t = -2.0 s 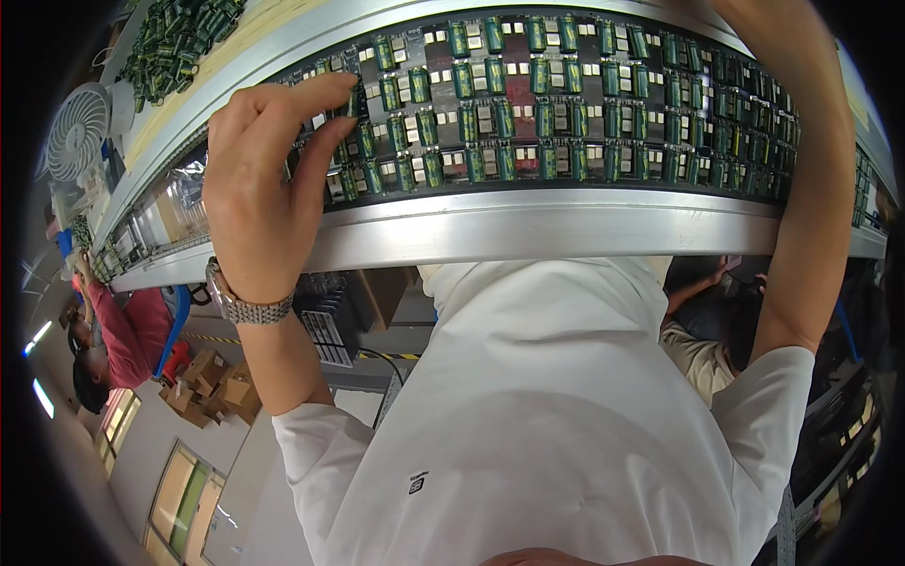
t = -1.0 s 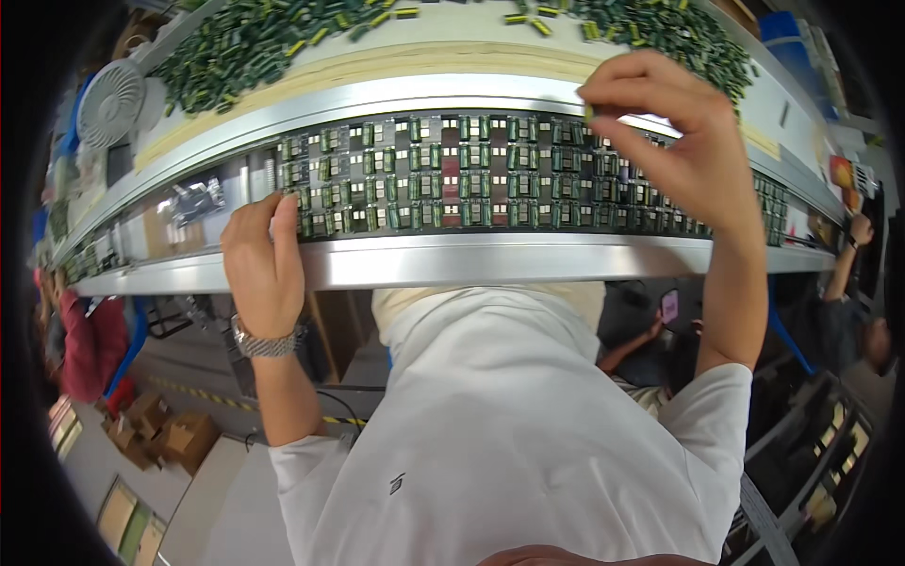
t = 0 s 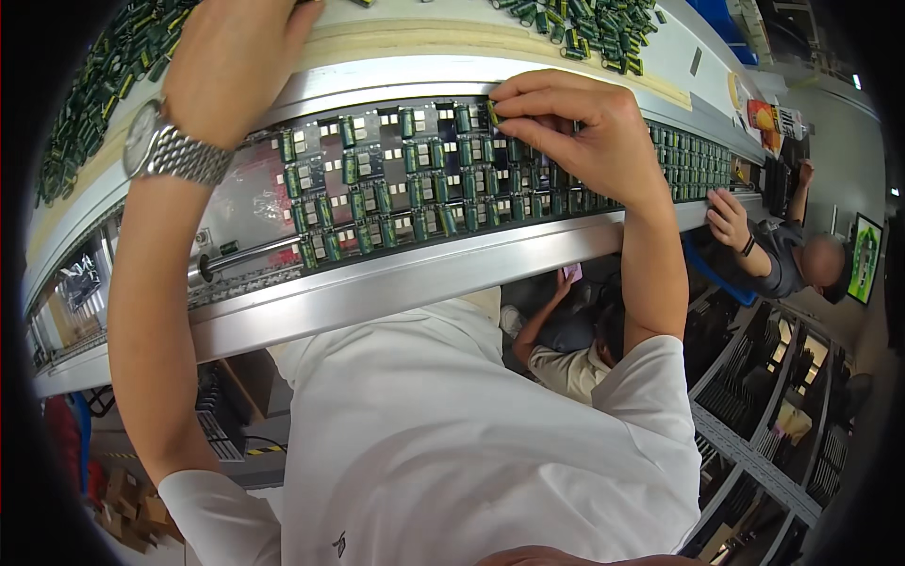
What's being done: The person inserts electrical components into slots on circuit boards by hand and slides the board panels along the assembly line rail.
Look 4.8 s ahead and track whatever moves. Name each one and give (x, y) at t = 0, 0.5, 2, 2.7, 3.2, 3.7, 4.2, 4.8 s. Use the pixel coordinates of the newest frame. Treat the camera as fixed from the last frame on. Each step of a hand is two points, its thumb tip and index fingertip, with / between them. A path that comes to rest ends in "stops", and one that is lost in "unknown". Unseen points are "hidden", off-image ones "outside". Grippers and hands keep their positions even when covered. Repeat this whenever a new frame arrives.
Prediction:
green capacitor: hidden hidden hidden hidden hidden (480, 96) (466, 109) (470, 111)
left hand: (306, 6)/(295, 11) outside (351, 175)/(362, 137) (342, 171)/(357, 140) (364, 170)/(373, 142) (368, 42)/(358, 21) outside outside
right hand: (509, 126)/(503, 110) (500, 131)/(494, 115) (586, 54)/(588, 40) (579, 42)/(582, 29) (500, 89)/(487, 71) (499, 109)/(487, 85) (485, 121)/(474, 104) (494, 125)/(481, 104)

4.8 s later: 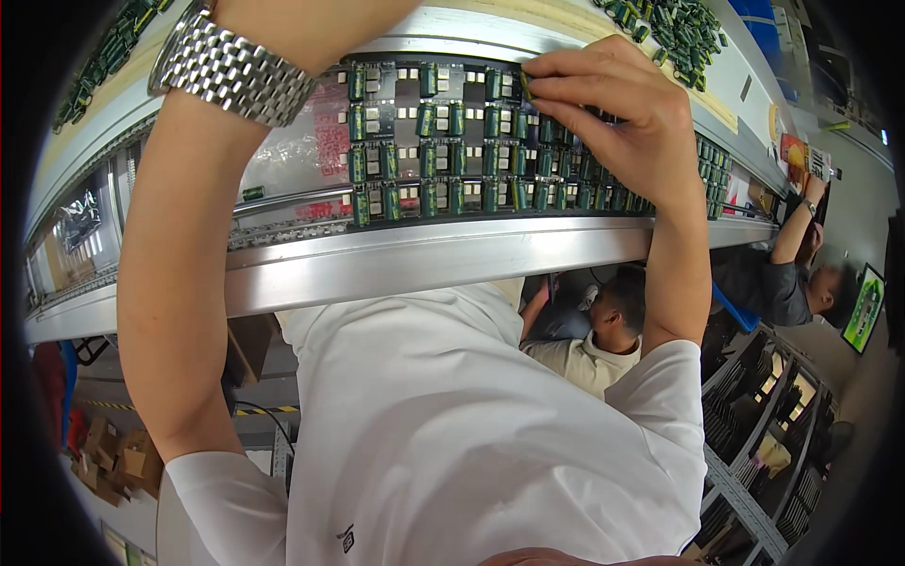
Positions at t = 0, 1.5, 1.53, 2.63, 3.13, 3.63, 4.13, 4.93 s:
green capacitor: hidden hidden hidden (485, 56) (468, 72) (447, 74) (437, 76) hidden
left hand: outside (322, 130)/(348, 94) (323, 129)/(351, 95) outside outside outside (322, 97)/(322, 70) (329, 93)/(330, 54)
right hand: (548, 106)/(538, 81) (609, 27)/(617, 5) (608, 25)/(615, 4) (504, 68)/(486, 42) (485, 85)/(475, 63) (465, 97)/(455, 76) (463, 99)/(456, 83) (609, 26)/(620, 5)

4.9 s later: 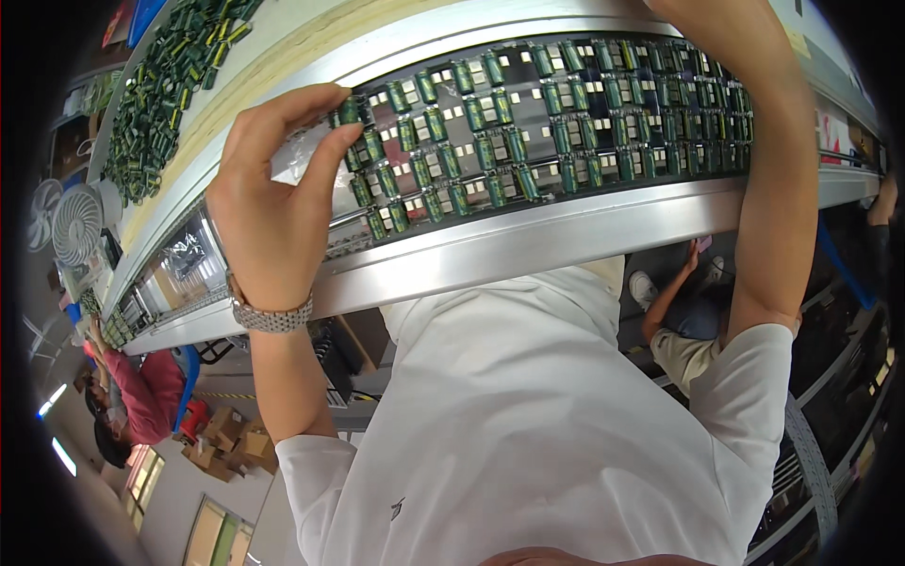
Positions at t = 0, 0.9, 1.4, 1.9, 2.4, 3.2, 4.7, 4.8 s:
black circuit board panel: hidden hidden hidden (125, 339) (139, 301) (184, 269) (400, 166) (400, 166)
green capacitor: hidden hidden hidden hidden outside (620, 90) (462, 121) (465, 121)
left hand: (349, 128)/(333, 96) (348, 127)/(347, 98) (334, 160)/(318, 101) (129, 320)/(132, 334) (145, 299)/(147, 306) (170, 301)/(166, 289) (261, 53)/(254, 56) (254, 59)/(253, 53)
right hand: outside outside outside outside outside (636, 111)/(613, 79) (486, 133)/(470, 116) (489, 132)/(473, 115)

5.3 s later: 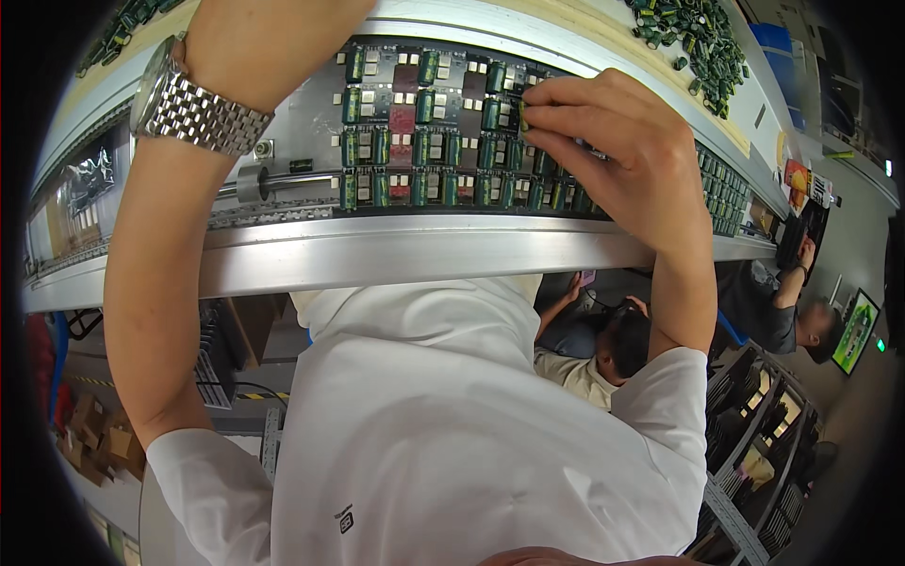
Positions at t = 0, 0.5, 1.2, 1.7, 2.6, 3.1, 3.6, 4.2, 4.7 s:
green capacitor: hidden hidden hidden hidden (609, 60) (529, 77) (527, 80) (504, 76) hidden
left hand: outside (427, 46)/(452, 15) (389, 113)/(414, 75) (392, 114)/(414, 86) outside outside outside (432, 34)/(453, 6) (390, 74)/(408, 39)
right hand: (541, 138)/(541, 121) (533, 147)/(529, 121) (669, 58)/(673, 38) (676, 60)/(674, 44) (613, 70)/(614, 53) (543, 96)/(536, 76) (542, 98)/(540, 77) (543, 101)/(537, 84) (648, 36)/(653, 18)

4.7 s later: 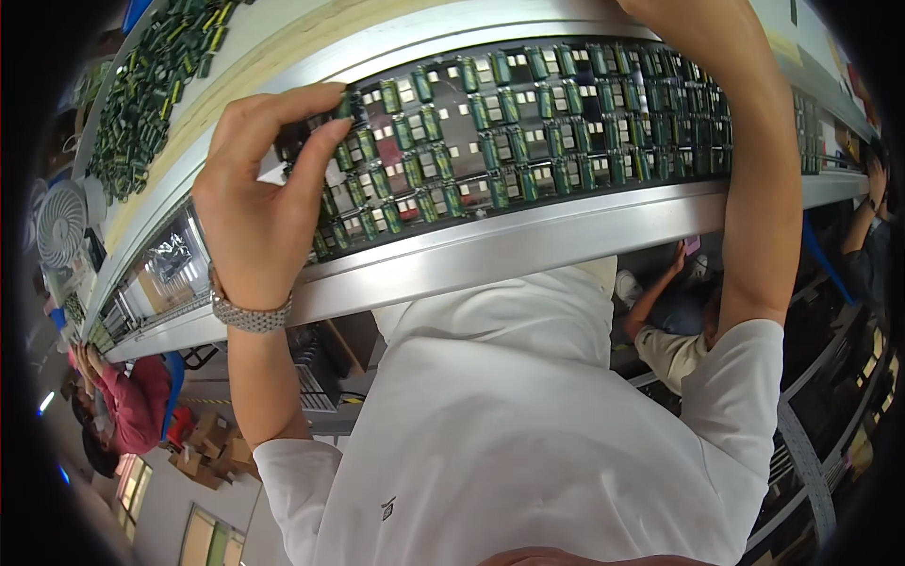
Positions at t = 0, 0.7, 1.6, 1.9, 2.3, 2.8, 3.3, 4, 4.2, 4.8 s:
left hand: (337, 127)/(331, 95) (323, 98)/(325, 74) outside outside outside outside (302, 144)/(284, 118) (296, 145)/(277, 130) (303, 144)/(282, 134) (313, 142)/(299, 132)
right hand: outside outside (371, 150)/(350, 135) (379, 153)/(361, 139) (378, 159)/(357, 146) (361, 173)/(342, 140) outside outside outside (421, 155)/(414, 122)

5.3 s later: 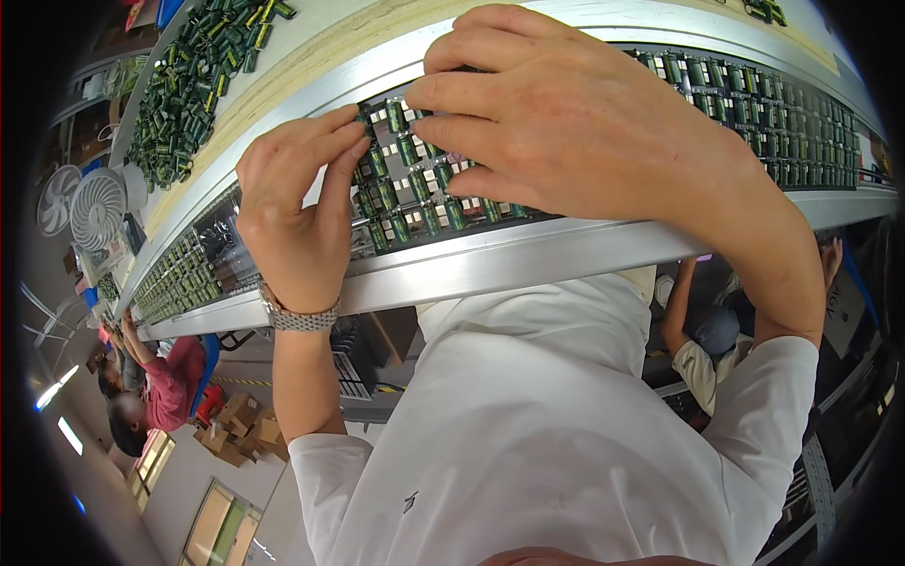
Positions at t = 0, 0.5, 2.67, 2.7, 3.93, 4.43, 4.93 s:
black circuit board panel: (158, 287) (158, 287) (194, 242) (177, 264) (155, 377) stops
green capacitor: hidden hidden hidden hidden outside (645, 2) (612, 12)
left hand: (355, 147)/(357, 130) (225, 235)/(199, 201) (182, 231)/(170, 234) (177, 249)/(166, 252) unknown
right hand: (465, 182)/(461, 129) (567, 91)/(526, 26) (662, 34)/outside (674, 35)/(656, 0) outside (653, 16)/outside (634, 30)/outside

